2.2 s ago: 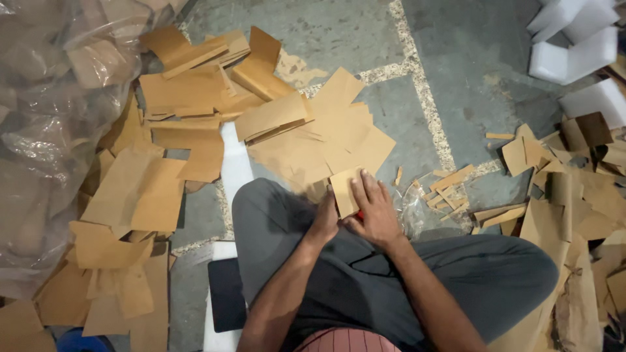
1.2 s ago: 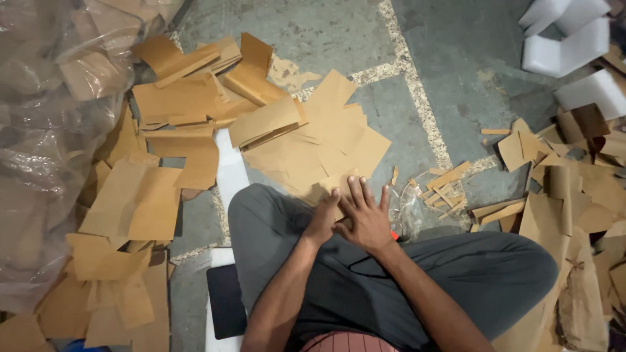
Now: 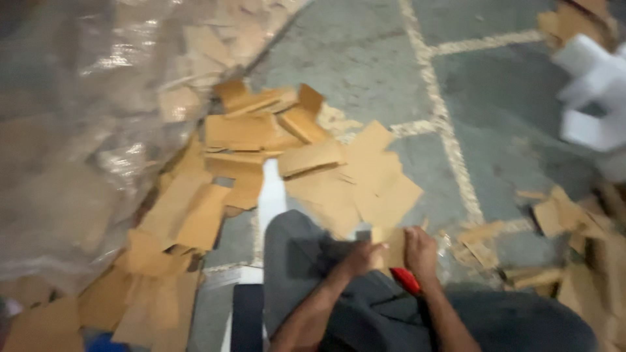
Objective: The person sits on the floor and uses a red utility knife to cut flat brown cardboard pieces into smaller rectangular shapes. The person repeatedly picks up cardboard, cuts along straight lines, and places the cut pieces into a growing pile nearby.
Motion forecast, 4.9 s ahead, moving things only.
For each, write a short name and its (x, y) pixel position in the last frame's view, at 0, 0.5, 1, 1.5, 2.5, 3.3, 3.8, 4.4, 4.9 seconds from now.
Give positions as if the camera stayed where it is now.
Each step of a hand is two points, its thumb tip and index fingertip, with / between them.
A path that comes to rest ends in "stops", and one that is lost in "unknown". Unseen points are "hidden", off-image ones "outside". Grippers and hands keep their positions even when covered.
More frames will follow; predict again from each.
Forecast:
small folded brown cardboard piece: (389, 247) (389, 242) (388, 236) (384, 229) (389, 213) (382, 217) (387, 214) (410, 240) hidden
left hand: (385, 252)/(390, 243) (385, 240)/(384, 240) (380, 236)/(381, 231) (374, 230)/(371, 229) (379, 224)/(379, 232) (372, 228)/(374, 241) (364, 221)/(368, 238) (345, 218)/(361, 224) (348, 223)/(358, 231)
right hand: (412, 229)/(407, 233) (411, 227)/(407, 233) (407, 230)/(405, 242) (384, 214)/(383, 211) (407, 227)/(404, 240) (401, 231)/(394, 244) (402, 226)/(399, 233) (432, 236)/(428, 234) (540, 215)/(538, 206)

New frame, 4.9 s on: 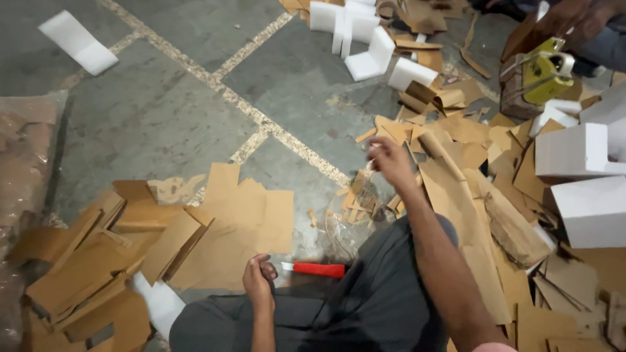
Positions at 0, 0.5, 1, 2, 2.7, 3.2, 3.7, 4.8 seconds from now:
L-shaped brown cardboard piece with orange flaps: (220, 206) (220, 206) (220, 206) (234, 198) (285, 235) (267, 239) (261, 241) (262, 244)
left hand: (252, 260)/(266, 258) (258, 247)/(260, 244) (266, 220)/(251, 203) (255, 211)/(254, 209) (231, 253)/(232, 239) (274, 255)/(276, 248) (279, 260)/(272, 246) (239, 260)/(271, 236)
right hand: (374, 149)/(369, 143) (322, 220)/(315, 205) (313, 230)/(307, 217) (308, 235)/(305, 223) (302, 222)/(299, 218) (298, 235)/(292, 218) (294, 254)/(277, 235) (290, 280)/(272, 241)

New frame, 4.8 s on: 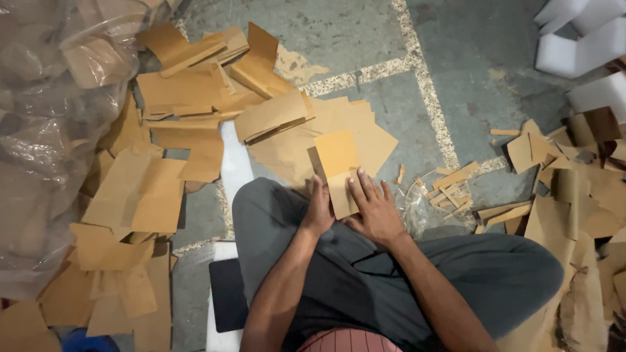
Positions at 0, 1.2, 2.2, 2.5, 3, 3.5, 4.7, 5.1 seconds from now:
L-shaped brown cardboard piece with orange flaps: (338, 176) (356, 182) (364, 181) (363, 180) (357, 184) (347, 178) (368, 187) (372, 183)
left hand: (313, 176)/(350, 174) (348, 190)/(353, 184) (354, 184)/(354, 187) (352, 185)/(347, 189) (347, 189)/(347, 185) (338, 183)/(340, 186) (332, 179)/(350, 176) (356, 196)/(364, 190)
right hand: (344, 221)/(351, 179) (377, 188)/(372, 191) (380, 179)/(379, 190) (378, 179)/(376, 189) (375, 188)/(374, 198) (368, 193)/(370, 203) (380, 193)/(375, 190) (379, 190)/(378, 190)

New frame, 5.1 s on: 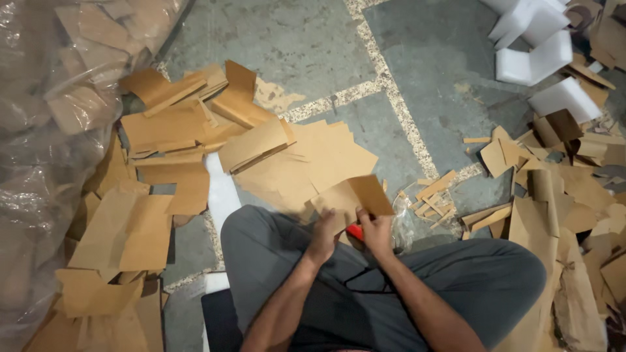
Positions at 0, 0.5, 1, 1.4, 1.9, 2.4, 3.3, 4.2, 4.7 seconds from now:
L-shaped brown cardboard piece with orange flaps: (352, 202) (339, 208) (352, 197) (341, 208) (333, 210) (333, 209) (346, 216) stops
left hand: (338, 217)/(346, 211) (341, 228)/(339, 217) (351, 225)/(344, 212) (349, 229)/(349, 220) (341, 227)/(334, 210) (316, 211)/(334, 204) (338, 219)/(343, 223) (346, 227)/(351, 228) (341, 229)/(345, 219)
right hand: (359, 209)/(359, 209) (349, 223)/(354, 193) (358, 208)/(356, 214) (353, 212)/(356, 192) (341, 228)/(344, 196) (332, 241)/(332, 203) (369, 201)/(359, 200) (373, 199)/(360, 207) (367, 200)/(364, 212)

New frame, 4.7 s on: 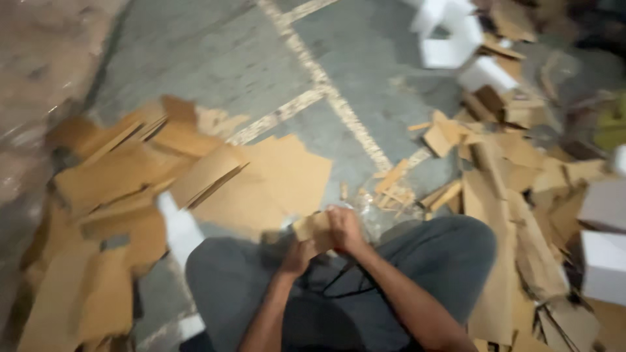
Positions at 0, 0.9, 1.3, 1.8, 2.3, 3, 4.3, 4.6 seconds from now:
L-shaped brown cardboard piece with orange flaps: (316, 231) (314, 229) (311, 230) (310, 231) (314, 234) (320, 234) (305, 230) (300, 229)
left hand: (313, 240)/(315, 229) (308, 231)/(302, 224) (305, 229)/(308, 224) (302, 226)/(306, 224) (302, 227)/(306, 223) (307, 226)/(305, 220) (291, 225)/(294, 220) (287, 225)/(291, 226)
right hand: (331, 207)/(331, 219) (333, 209)/(326, 216) (328, 208)/(325, 214) (323, 212)/(324, 217) (326, 212)/(326, 226) (332, 213)/(331, 213) (319, 220)/(323, 228) (317, 226)/(322, 234)

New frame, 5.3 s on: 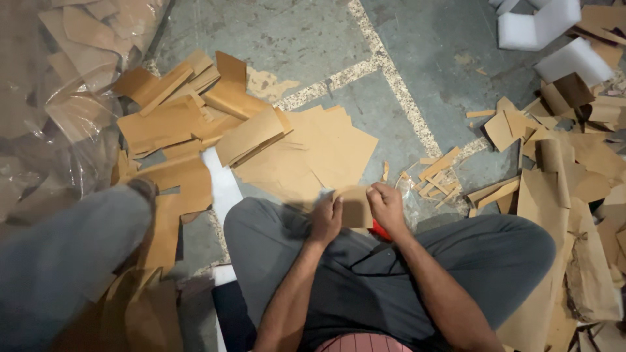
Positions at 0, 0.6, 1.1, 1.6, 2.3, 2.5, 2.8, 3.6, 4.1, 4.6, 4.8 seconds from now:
L-shaped brown cardboard piece with orange flaps: (353, 207) (354, 207) (340, 199) (333, 193) (370, 191) (374, 193) (358, 211) hidden hidden hidden hidden
left hand: (340, 197)/(344, 194) (341, 197)/(344, 194) (328, 191)/(330, 190) (320, 188)/(324, 196) (312, 184)/(323, 178) (313, 183)/(325, 181) (315, 184)/(326, 182) (317, 189)/(325, 187) (326, 188)/(327, 185) (357, 217)/(353, 216) (358, 218)/(352, 217)
right hand: (371, 188)/(372, 199) (371, 189)/(369, 198) (357, 191)/(361, 202) (353, 196)/(358, 206) (390, 185)/(386, 178) (392, 186)/(388, 180) (373, 200)/(369, 194) (409, 161)/(409, 150) (372, 195)/(368, 179) (367, 192)/(361, 178) (364, 194)/(359, 180)

